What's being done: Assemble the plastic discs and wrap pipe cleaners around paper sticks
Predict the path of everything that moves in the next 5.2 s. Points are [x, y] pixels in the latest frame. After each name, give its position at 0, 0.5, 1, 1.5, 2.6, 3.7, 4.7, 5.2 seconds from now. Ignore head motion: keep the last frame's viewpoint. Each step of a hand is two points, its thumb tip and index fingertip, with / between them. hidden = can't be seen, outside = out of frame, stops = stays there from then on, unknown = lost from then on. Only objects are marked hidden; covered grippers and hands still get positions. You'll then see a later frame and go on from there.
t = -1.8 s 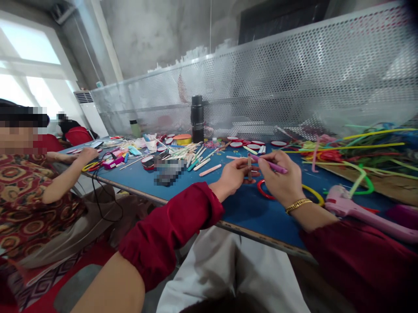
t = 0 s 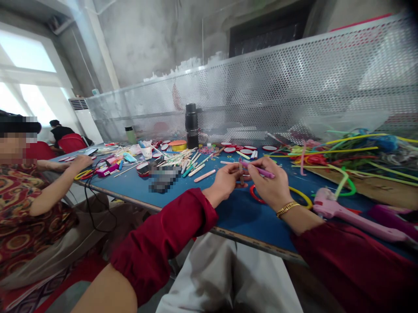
right hand: [251, 166]/[251, 170] [252, 165]/[253, 169] [252, 165]/[252, 169] [253, 164]/[253, 168] [252, 164]/[252, 168] [252, 165]/[247, 161] [249, 168]/[249, 169] [249, 168]/[247, 169]

